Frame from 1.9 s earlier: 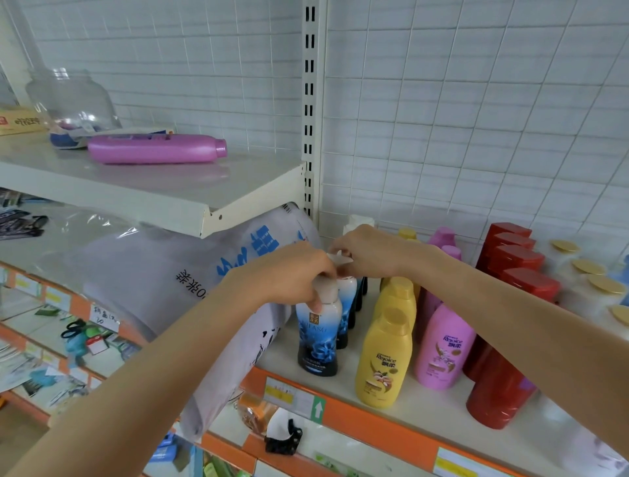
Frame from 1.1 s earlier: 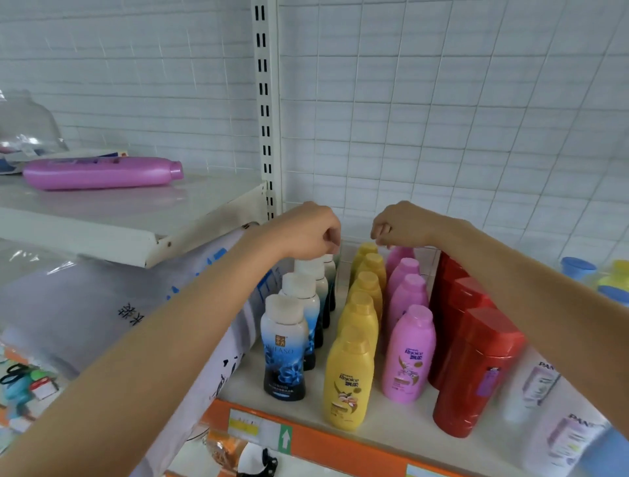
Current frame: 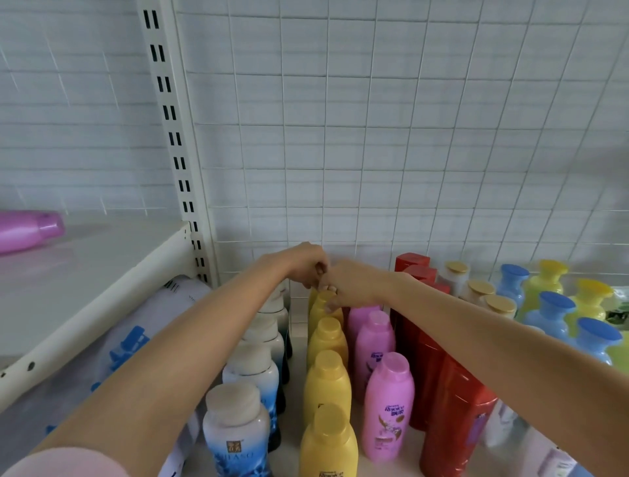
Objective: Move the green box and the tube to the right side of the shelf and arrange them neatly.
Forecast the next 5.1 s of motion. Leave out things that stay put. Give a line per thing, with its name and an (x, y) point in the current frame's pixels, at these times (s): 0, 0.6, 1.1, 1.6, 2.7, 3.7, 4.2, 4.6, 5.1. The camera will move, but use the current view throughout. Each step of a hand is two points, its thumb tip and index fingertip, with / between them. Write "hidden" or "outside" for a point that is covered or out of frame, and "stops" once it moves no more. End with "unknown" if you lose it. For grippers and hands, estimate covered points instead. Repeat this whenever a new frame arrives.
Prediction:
left hand: (314, 285)/(321, 285) (317, 286)/(325, 284) (298, 272)/(312, 266) (299, 281)/(311, 275) (331, 335)/(341, 318) (358, 278)/(365, 263) (364, 283)/(362, 276) (370, 284)/(381, 271) (376, 311)/(368, 303)
right hand: (320, 306)/(319, 297) (318, 307)/(314, 290) (324, 332)/(314, 314) (318, 331)/(316, 317) (315, 439)/(306, 399) (386, 367)/(385, 351) (375, 327)/(368, 307) (377, 330)/(372, 310) (376, 331)/(375, 311)

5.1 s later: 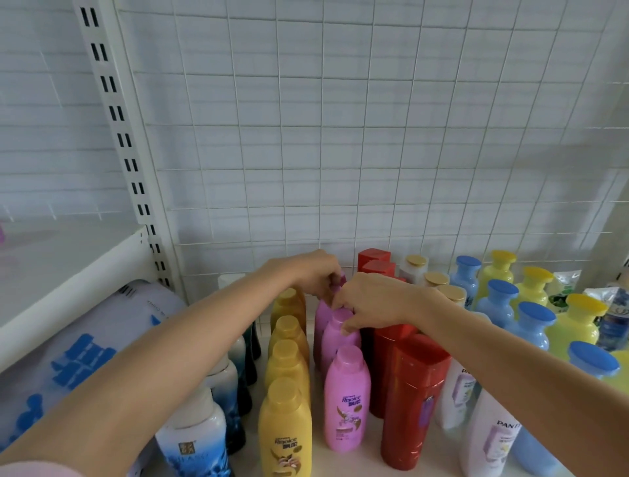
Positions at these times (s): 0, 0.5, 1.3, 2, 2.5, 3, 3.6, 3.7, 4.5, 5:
left hand: (338, 306)/(331, 299) (339, 301)/(339, 293) (334, 284)/(338, 271) (335, 307)/(342, 290) (336, 307)/(343, 290) (348, 334)/(342, 320) (344, 335)/(345, 322) (346, 331)/(346, 314) (434, 282)/(430, 281) (498, 338)/(485, 317)
right hand: (335, 325)/(335, 306) (335, 324)/(336, 307) (340, 363)/(335, 337) (335, 369)/(337, 343) (339, 365)/(342, 342) (349, 371)/(352, 350) (342, 369)/(347, 346) (362, 347)/(363, 338) (520, 340)/(503, 335) (581, 346)/(555, 333)

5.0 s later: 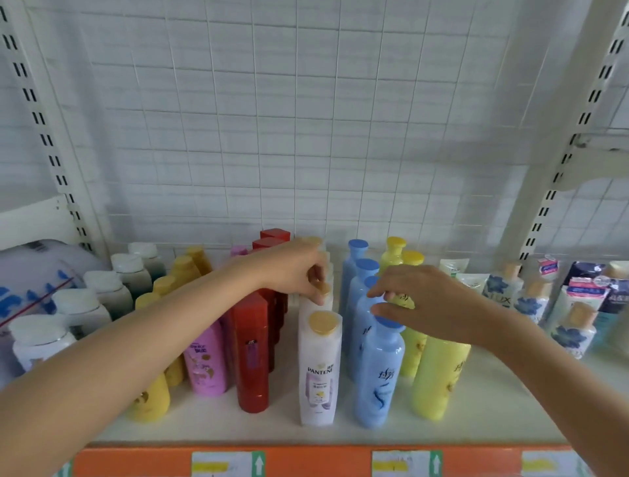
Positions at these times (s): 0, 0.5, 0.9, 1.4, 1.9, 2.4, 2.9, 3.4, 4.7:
white and green tube: (473, 282) (473, 282) (473, 282) (473, 282) (478, 312) (511, 354) (492, 350) (494, 365) (494, 365)
white and green tube: (453, 267) (453, 267) (453, 267) (459, 268) (447, 289) (475, 314) (476, 306) (482, 299) (482, 299)
white facial cleanser tube with pink label: (580, 300) (580, 300) (580, 300) (580, 300) (580, 300) (580, 300) (580, 300) (580, 300) (574, 321)
left hand: (326, 302)/(326, 285) (356, 276)/(352, 263) (426, 274)/(422, 273) (488, 263)/(479, 257) (448, 264)/(455, 266) (476, 292)/(476, 288) (473, 287)/(474, 288) (512, 277)/(502, 272) (579, 278)/(565, 268)
right hand: (367, 305)/(361, 296) (379, 329)/(370, 299) (476, 306)/(461, 283) (571, 295)/(547, 282) (490, 284)/(467, 274) (524, 309)/(516, 315) (514, 305)/(504, 311) (584, 297)/(574, 296) (598, 309)/(586, 292)

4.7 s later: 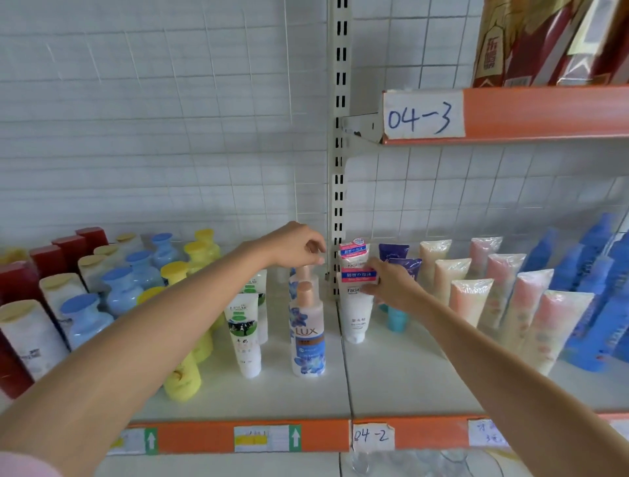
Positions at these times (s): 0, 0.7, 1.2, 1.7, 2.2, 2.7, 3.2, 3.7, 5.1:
white facial cleanser tube with pink label: (358, 303) (366, 328) stops
white facial cleanser tube with pink label: (353, 256) (354, 265) (363, 283) (361, 280) (359, 271) stops
purple and teal tube: (401, 293) (401, 293) (401, 293) (401, 293) (414, 308) (420, 331) (417, 333) (419, 332) (416, 337)
purple and teal tube: (393, 253) (393, 253) (393, 253) (393, 253) (393, 253) (397, 279) (404, 289) (403, 288) (398, 285)
cream and peach tube: (469, 303) (469, 303) (469, 303) (469, 303) (469, 303) (469, 303) (469, 303) (469, 303) (480, 332)
left hand: (325, 259)/(327, 250) (355, 250)/(344, 247) (358, 271)/(356, 265) (357, 276)/(356, 267) (381, 248)/(376, 240) (402, 253)/(399, 251) (408, 266)/(405, 266) (407, 275)/(404, 271) (463, 268)/(461, 268)
right hand: (361, 289)/(362, 274) (374, 311)/(377, 291) (381, 306)/(382, 302) (383, 287)/(385, 296) (418, 276)/(411, 269) (426, 303)/(424, 295) (423, 304)/(418, 293) (424, 301)/(417, 289) (484, 309)/(473, 295)

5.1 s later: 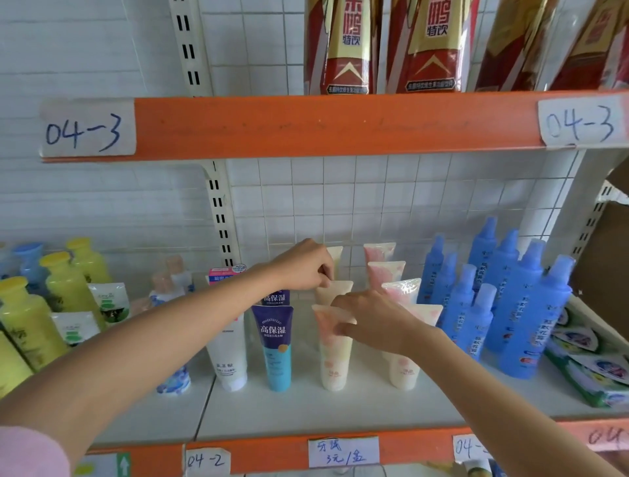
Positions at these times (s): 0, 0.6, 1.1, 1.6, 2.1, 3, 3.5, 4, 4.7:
cream and peach tube: (332, 258) (326, 263) (330, 270) (327, 270) (330, 269) (336, 268) stops
small blue spray bottle: (476, 325) (476, 325) (476, 325) (476, 325) (476, 325) (476, 325) (476, 325) (476, 334) (479, 337)
left hand: (329, 279)/(331, 278) (318, 251)/(316, 243) (326, 262)/(324, 261) (324, 263)/(324, 260) (381, 271)/(377, 267) (376, 240)/(374, 245) (367, 250)/(375, 251) (467, 251)/(462, 241) (471, 266)/(468, 263)
right hand: (332, 323)/(330, 308) (334, 319)/(329, 297) (341, 312)/(332, 297) (349, 300)/(348, 289) (403, 321)/(400, 305) (395, 286)/(396, 284) (434, 255)/(424, 253) (479, 307)/(476, 294) (497, 319)/(487, 291)

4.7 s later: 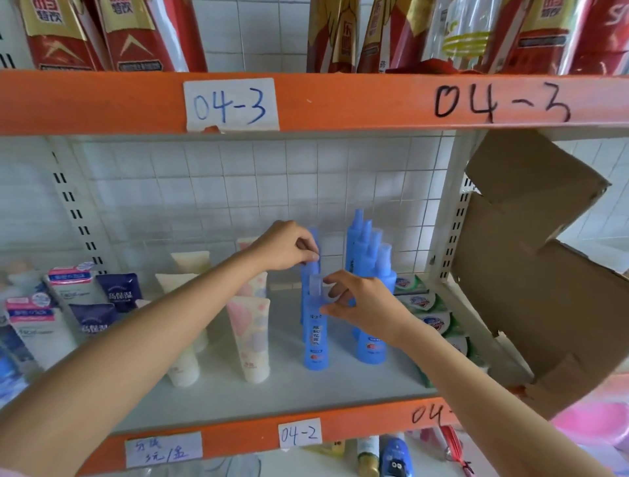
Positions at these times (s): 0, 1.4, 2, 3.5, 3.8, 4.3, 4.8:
left hand: (316, 257)/(316, 254) (302, 248)/(314, 241) (318, 283)/(306, 273) (330, 244)/(321, 236) (320, 254)/(314, 244) (316, 255)/(317, 243) (313, 255)/(315, 243)
right hand: (321, 307)/(323, 281) (312, 310)/(328, 300) (316, 326)/(326, 310) (309, 348)/(318, 332) stops

